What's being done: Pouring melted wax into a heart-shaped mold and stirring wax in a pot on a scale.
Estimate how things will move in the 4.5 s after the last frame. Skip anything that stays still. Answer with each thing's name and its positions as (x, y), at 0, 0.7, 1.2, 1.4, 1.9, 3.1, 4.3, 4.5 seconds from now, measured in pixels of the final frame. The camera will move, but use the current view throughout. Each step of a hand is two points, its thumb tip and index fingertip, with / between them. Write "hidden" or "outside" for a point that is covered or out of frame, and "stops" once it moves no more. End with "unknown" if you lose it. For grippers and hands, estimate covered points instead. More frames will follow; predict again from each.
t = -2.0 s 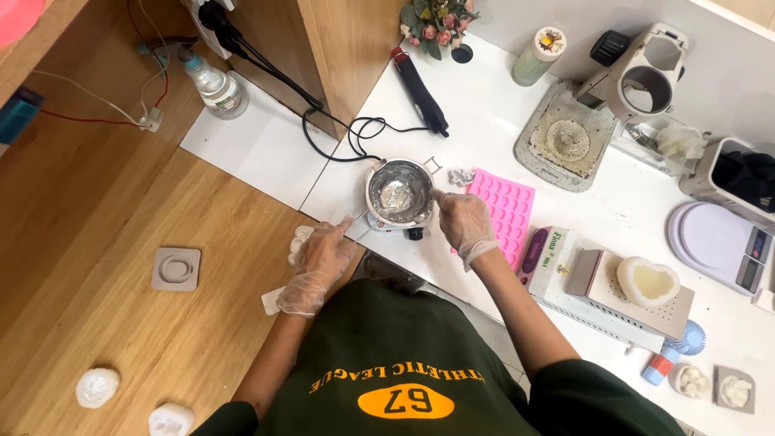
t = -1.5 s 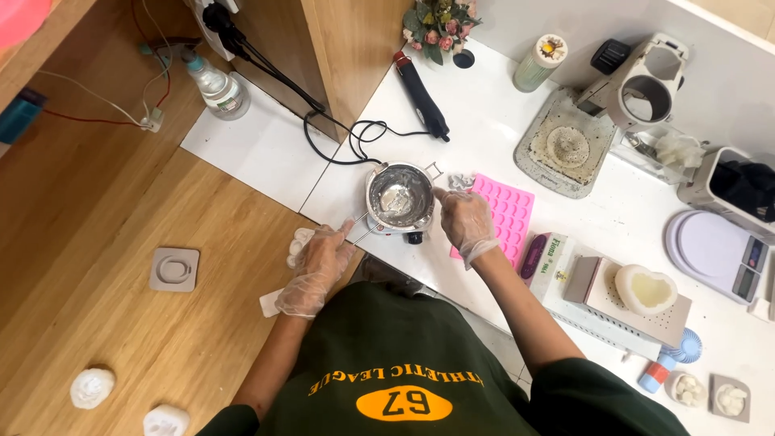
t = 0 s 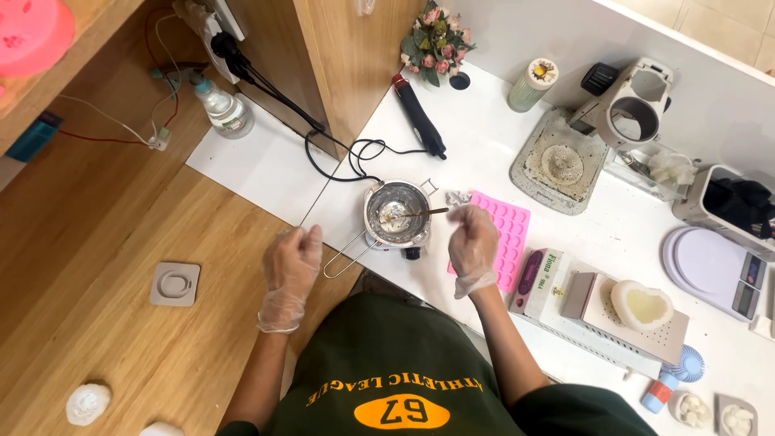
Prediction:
left hand: (322, 232)/(310, 252) (381, 238)/(368, 224) (430, 260)/(424, 197) (401, 200)/(398, 148) (355, 195)/(398, 246) (396, 245)/(403, 225) (467, 237)/(464, 240) (459, 237)/(457, 244)
right hand: (460, 222)/(455, 209) (466, 203)/(423, 195) (437, 200)/(386, 190) (407, 215)/(376, 193) (393, 297)/(388, 214) (663, 293)/(651, 274) (626, 358)/(622, 343) (597, 356)/(590, 344)

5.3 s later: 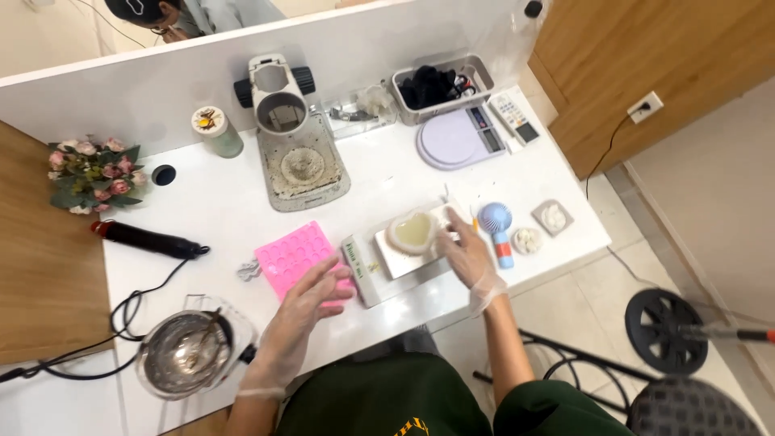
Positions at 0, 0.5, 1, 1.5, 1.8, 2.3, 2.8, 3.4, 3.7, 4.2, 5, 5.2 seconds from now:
white heart-shaped mold with wax: (412, 231) (406, 218) (405, 218) (398, 188) (356, 155) (298, 153) (295, 149) (290, 154) stops
left hand: (329, 276)/(336, 259) (393, 214)/(386, 208) (391, 214)/(383, 205) (385, 179)/(377, 172) (340, 149)/(336, 145) (280, 149)/(278, 148) (276, 149)/(273, 151) (291, 253)/(297, 253) (240, 300)/(245, 289) outside outside outside
right hand: (440, 234)/(449, 212) (427, 204)/(417, 191) (423, 203)/(412, 194) (414, 174)/(403, 167) (373, 142)/(362, 136) (313, 135)/(301, 132) (310, 135)/(299, 128) (346, 141)/(335, 140) (282, 234)/(272, 231) (202, 309)/(207, 301) (211, 329)/(206, 330) (202, 334)/(197, 336)

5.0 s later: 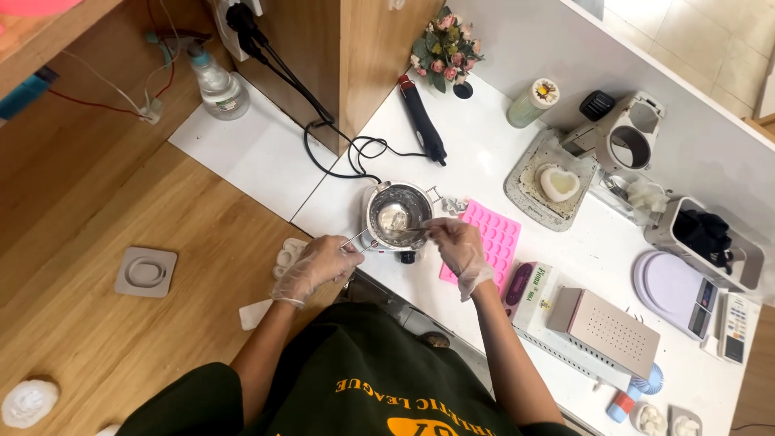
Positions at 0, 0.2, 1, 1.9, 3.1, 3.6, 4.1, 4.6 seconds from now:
right hand: (436, 227)/(428, 223) (430, 224)/(422, 221) (434, 221)/(431, 225) (432, 227)/(433, 235) (432, 219)/(435, 221) (432, 221)/(432, 220) (425, 243)/(423, 242) (440, 249)/(447, 259)

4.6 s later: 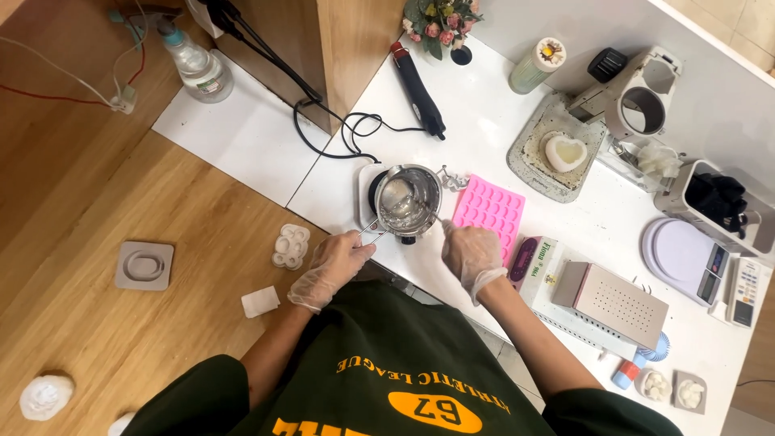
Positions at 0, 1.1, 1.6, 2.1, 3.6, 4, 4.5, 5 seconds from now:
thin metal stirring spoon: (425, 208) (424, 225) (424, 208) (423, 212) (424, 198) (422, 209) (426, 197) (420, 214)
left hand: (373, 248)/(355, 251) (377, 248)/(361, 252) (377, 246)/(361, 249) (373, 246)/(356, 253) (368, 223)/(350, 214) (369, 222)/(350, 214) (371, 226)/(348, 220) (367, 230)/(343, 229)
right hand: (449, 228)/(455, 237) (448, 242)/(445, 243) (447, 232)/(441, 223) (447, 231)/(443, 220) (444, 214)/(448, 195) (446, 222)/(454, 220) (443, 216)/(454, 212) (440, 220)/(447, 221)

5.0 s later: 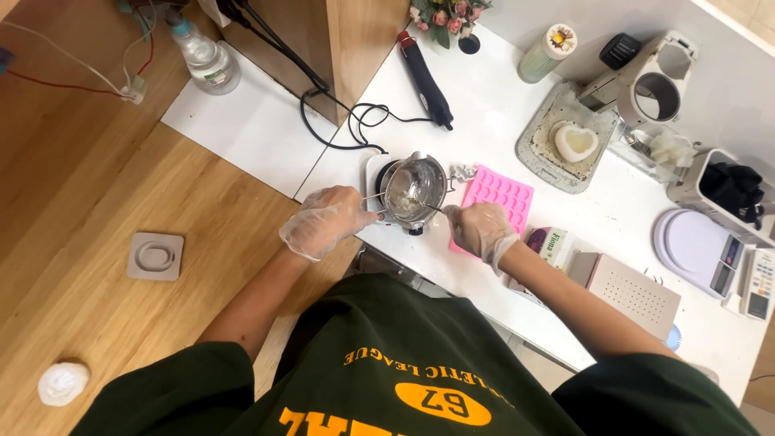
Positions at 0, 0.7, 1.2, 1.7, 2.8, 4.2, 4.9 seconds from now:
thin metal stirring spoon: (427, 205) (436, 199) (428, 203) (421, 191) stops
left hand: (374, 221)/(350, 219) (370, 223)/(349, 226) (372, 223)/(350, 225) (376, 228)/(355, 242) (381, 233)/(362, 246) (376, 237)/(354, 231) (379, 235)/(366, 232)
right hand: (448, 210)/(455, 212) (453, 209)/(449, 208) (455, 200)/(457, 204) (443, 190)/(450, 195) (414, 233)/(413, 230) (465, 203)/(445, 213) (417, 228)/(419, 226)

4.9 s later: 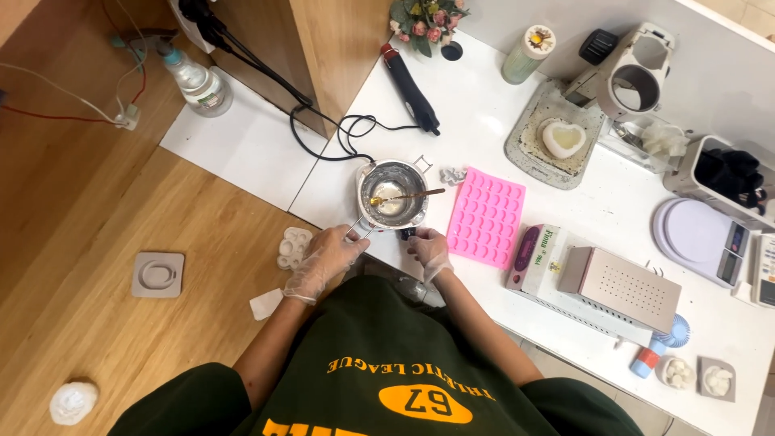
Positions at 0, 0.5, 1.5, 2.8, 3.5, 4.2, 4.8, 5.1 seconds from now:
left hand: (367, 244)/(355, 242) (367, 246)/(355, 244) (366, 244)/(354, 243) (364, 221)/(342, 226) (355, 207)/(341, 202) stops
right hand: (411, 237)/(413, 234) (413, 239)/(406, 236) (416, 237)/(417, 234) (443, 189)/(440, 179) (436, 193)/(440, 185) (444, 192)/(443, 182) (444, 197)/(440, 181) (439, 193)/(441, 180)

